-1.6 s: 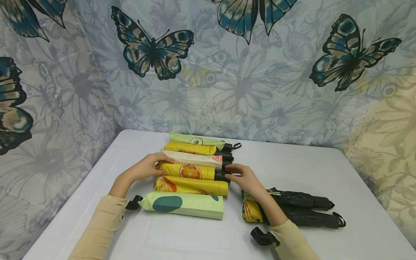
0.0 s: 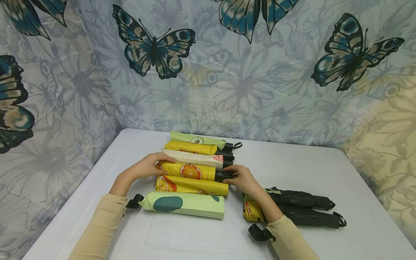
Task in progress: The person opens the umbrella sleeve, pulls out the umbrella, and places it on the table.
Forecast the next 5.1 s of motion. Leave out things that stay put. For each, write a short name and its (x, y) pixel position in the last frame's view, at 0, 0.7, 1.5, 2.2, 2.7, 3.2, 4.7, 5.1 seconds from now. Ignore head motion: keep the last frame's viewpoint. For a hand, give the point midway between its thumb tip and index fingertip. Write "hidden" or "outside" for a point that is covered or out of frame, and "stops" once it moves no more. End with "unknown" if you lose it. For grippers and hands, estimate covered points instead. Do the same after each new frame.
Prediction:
black and green folded umbrella: (222, 174) (224, 173) (228, 172) (233, 172) (238, 172) (245, 171) hidden (280, 178)
right hand: (229, 176) (233, 173) (243, 171) (251, 169) (263, 167) (275, 163) unknown

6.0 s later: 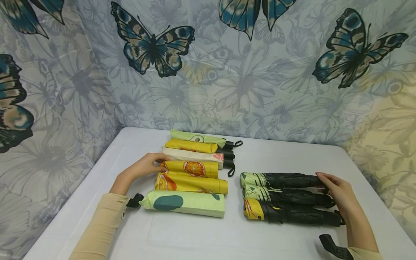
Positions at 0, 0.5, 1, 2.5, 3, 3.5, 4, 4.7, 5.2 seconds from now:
left hand: (173, 167) (173, 167) (173, 167) (173, 167) (176, 163) (177, 150) (181, 151) (181, 155) (181, 155)

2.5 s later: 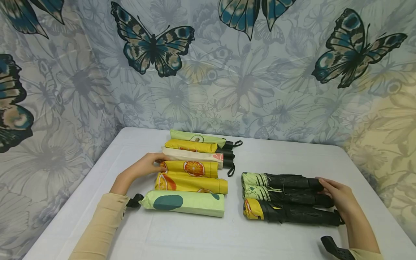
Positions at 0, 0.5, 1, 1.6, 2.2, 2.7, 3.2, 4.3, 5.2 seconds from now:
left hand: (173, 167) (176, 163) (177, 149) (181, 151) (181, 155) (180, 155) (182, 157) stops

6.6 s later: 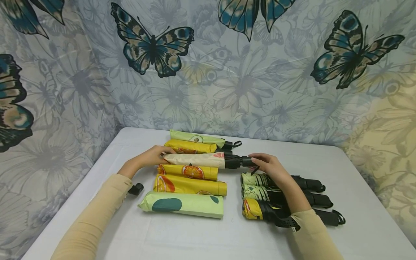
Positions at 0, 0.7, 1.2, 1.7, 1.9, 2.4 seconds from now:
black and green folded umbrella: (239, 161) (247, 161) (252, 161) (259, 161) (262, 161) (267, 162)
right hand: (256, 157) (272, 156) (281, 154) (294, 154) (300, 153) (313, 154)

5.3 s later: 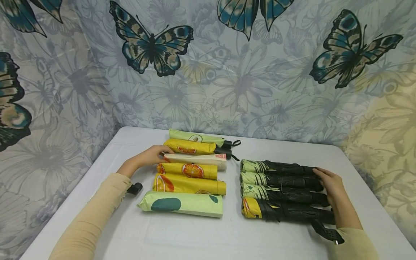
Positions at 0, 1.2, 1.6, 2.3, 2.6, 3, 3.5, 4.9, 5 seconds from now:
left hand: (177, 159) (181, 143) (184, 142) (185, 144) (184, 146) stops
right hand: (323, 167) (299, 145) (276, 140) (245, 141) (237, 145) (232, 150) (230, 154) (234, 148) (235, 147)

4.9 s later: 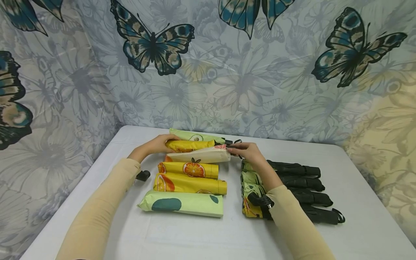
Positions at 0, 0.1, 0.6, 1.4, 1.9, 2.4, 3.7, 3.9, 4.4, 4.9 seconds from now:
yellow umbrella sleeve: (190, 145) (191, 145) (192, 146) (194, 147) (193, 147) (194, 148) (198, 149) stops
black folded umbrella: (224, 144) (224, 144) (231, 146) (238, 147) (239, 147) (240, 147) (247, 150) (248, 150) (255, 150) (255, 149)
right hand: (235, 147) (236, 147) (247, 141) (259, 141) (260, 140) (262, 141) (272, 143) (274, 143) (286, 142) (288, 140)

